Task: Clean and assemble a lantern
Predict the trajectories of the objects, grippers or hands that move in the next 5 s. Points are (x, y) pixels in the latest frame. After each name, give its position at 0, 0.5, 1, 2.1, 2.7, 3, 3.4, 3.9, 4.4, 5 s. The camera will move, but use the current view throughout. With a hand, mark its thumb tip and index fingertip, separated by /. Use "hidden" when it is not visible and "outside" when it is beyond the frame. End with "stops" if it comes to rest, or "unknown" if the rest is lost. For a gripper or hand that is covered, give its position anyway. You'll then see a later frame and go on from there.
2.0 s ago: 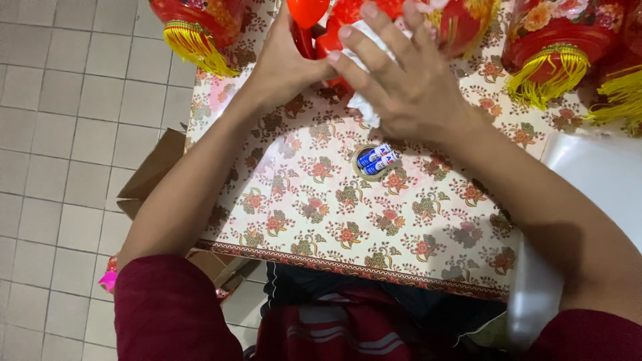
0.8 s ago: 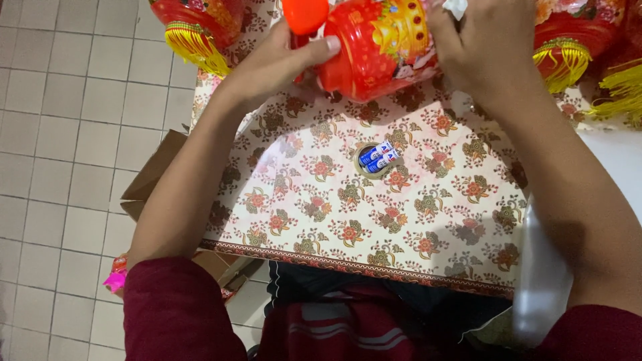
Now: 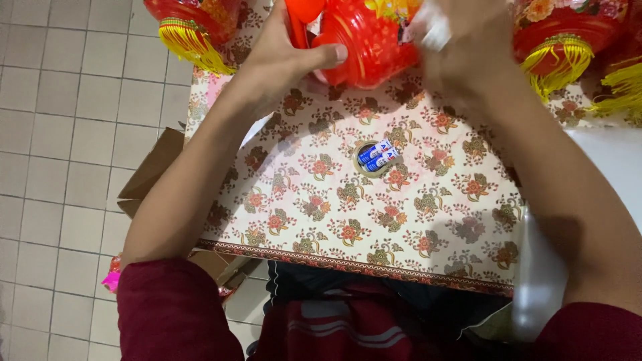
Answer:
red lantern with yellow tassel: (386, 35) (397, 24) (385, 42) (429, 56) (381, 31) (394, 34) (340, 21) (361, 26) (433, 18) (450, 25)
white cloth: (433, 28) (374, 55) (428, 28) hidden (397, 72) (368, 62) (442, 19) (425, 61) (408, 79) (435, 51)
left hand: (346, 60)/(321, 11) (339, 47)/(326, 18) (349, 98)/outside (361, 85)/(362, 99) (318, 35)/outside (327, 25)/(317, 7) outside outside unknown
right hand: (396, 14)/(406, 43) (370, 66)/(347, 34) (410, 22)/(419, 19) outside/(455, 35) (357, 85)/(372, 19) (366, 59)/(353, 44) (437, 19)/outside (426, 49)/outside (455, 54)/outside (520, 20)/outside

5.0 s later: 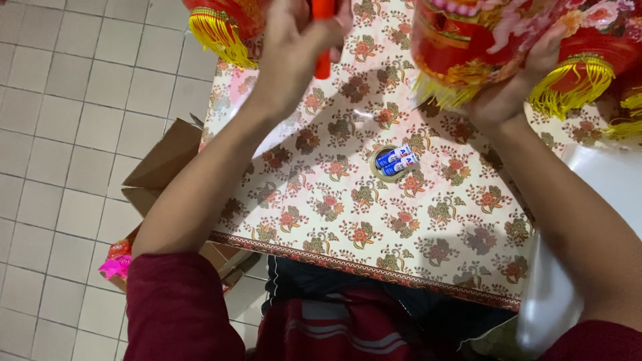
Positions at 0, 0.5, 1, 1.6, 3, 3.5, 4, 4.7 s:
red lantern with yellow tassel: (481, 38) (406, 42) (388, 32) (408, 53) (449, 70) (301, 47) (299, 23) (335, 18)
white cloth: (463, 62) (493, 37) (460, 39) (472, 46) hidden hidden hidden hidden
left hand: (343, 33)/(342, 6) (386, 51)/outside (350, 21)/outside (385, 53)/outside (395, 107)/outside (254, 36)/outside outside (351, 49)/(302, 4)
right hand: (551, 39)/outside (434, 73)/outside (460, 43)/(468, 17) (469, 60)/outside (519, 91)/outside unknown

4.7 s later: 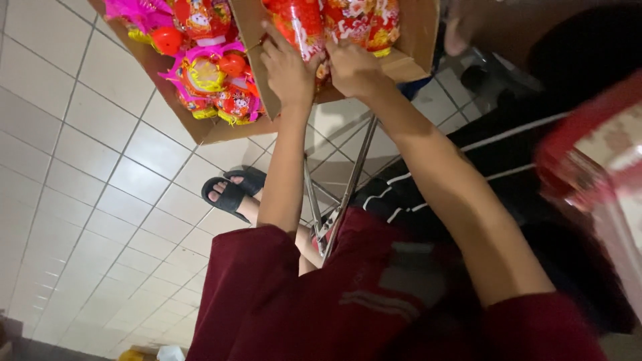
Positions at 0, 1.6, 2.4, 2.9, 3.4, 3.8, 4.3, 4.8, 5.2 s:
red lantern with yellow tassel: hidden hidden (554, 23) (478, 74) (475, 58) stops
orange lantern handle tube: hidden hidden (314, 86) (383, 126) (390, 146) (400, 151) (399, 153) (388, 151) (387, 159)
left hand: (324, 53)/(262, 23) (373, 94)/(364, 83) (322, 88)/(315, 42) (379, 144)/(390, 97) (396, 157)/(398, 129) (414, 169)/(406, 134) (402, 158)/(402, 138) (393, 147)/(397, 140) (406, 181)/(397, 142)

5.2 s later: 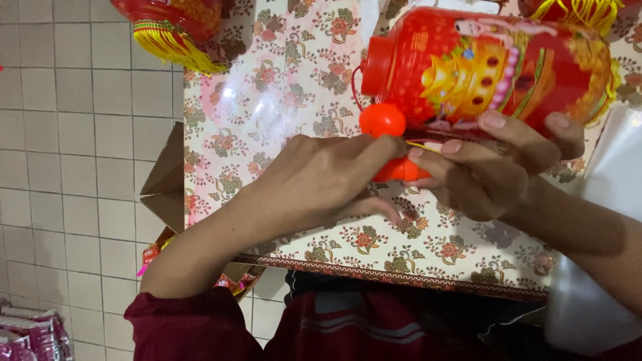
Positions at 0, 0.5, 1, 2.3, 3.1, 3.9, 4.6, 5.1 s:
orange lantern handle tube: (381, 170) (373, 167) (372, 159) (365, 154) (355, 168) (352, 134) (326, 138) (369, 166)
blue and white battery: (393, 156) (393, 156) (393, 156) (393, 156) (393, 156) (391, 155) (390, 155) (413, 188)
blue and white battery: (399, 166) (399, 166) (399, 166) (399, 166) hidden hidden (396, 168) (442, 202)
left hand: (396, 199)/(393, 155) (335, 168)/(372, 158) (384, 168)/(385, 149) (381, 166)/(355, 166) (378, 184)/(354, 174) (372, 145)/(379, 135) (354, 173)/(328, 137) (399, 222)/(390, 158)
right hand: (400, 168)/(417, 154) (403, 151)/(433, 165) (421, 155)/(410, 157) (403, 159)/(407, 145) (397, 162)/(400, 158) (386, 171)/(392, 140) (402, 165)/(403, 167) (424, 220)/(434, 232)

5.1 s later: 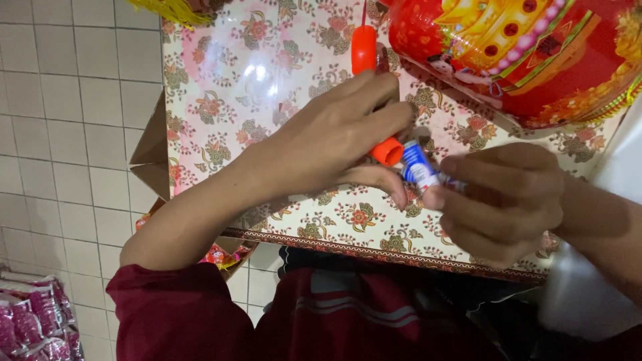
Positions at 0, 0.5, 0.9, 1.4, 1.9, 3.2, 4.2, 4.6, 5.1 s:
orange lantern handle tube: (376, 142) (373, 147) (374, 154) (392, 167) (279, 93) (360, 117) (355, 131) (363, 123) (362, 119)
blue and white battery: (420, 167) (406, 174) (385, 161) hidden hidden hidden hidden hidden hidden
blue and white battery: (451, 183) (444, 182) (425, 176) (422, 181) hidden hidden hidden hidden hidden
left hand: (407, 206)/(400, 133) (407, 203)/(390, 130) (403, 217)/(393, 142) (421, 208)/(400, 145) (301, 94)/(313, 104) (374, 147)/(373, 106) (356, 137)/(352, 124) (380, 146)/(346, 108) (364, 123)/(346, 98)
right hand: (434, 204)/(445, 219) (442, 213)/(444, 220) (432, 188)/(450, 209) (422, 197)/(439, 203) (388, 135)/(387, 131) (381, 129)/(385, 105) (386, 142)/(393, 114) (403, 139)/(403, 112) (396, 135)/(407, 101)

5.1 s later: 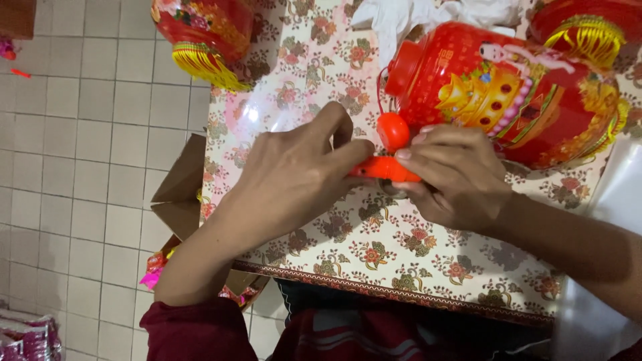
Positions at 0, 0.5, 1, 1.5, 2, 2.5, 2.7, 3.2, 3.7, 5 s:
red lantern with yellow tassel: (512, 95) (512, 95) (512, 95) (512, 95) (512, 95) (512, 95) (512, 95) (512, 95) (467, 81) (470, 82)
orange lantern handle tube: (366, 168) (367, 163) (363, 164) (367, 171) (370, 170) (376, 173) (379, 171) (378, 171) (349, 102) (323, 81)
left hand: (368, 172)/(353, 153) (381, 173)/(364, 152) (384, 189)/(353, 156) (370, 159)/(358, 146) (383, 174)/(368, 156) (361, 155)/(363, 152) (359, 134)/(365, 145) (391, 184)/(367, 155) (343, 123)/(344, 93) (305, 63)/(348, 51)
right hand: (395, 182)/(402, 155) (391, 187)/(396, 155) (411, 177)/(427, 168) (405, 194)/(414, 169) (391, 194)/(411, 173) (399, 197)/(411, 181) (402, 199)/(413, 176) (395, 196)/(406, 180) (418, 152)/(431, 42) (506, 108)/(542, 14)

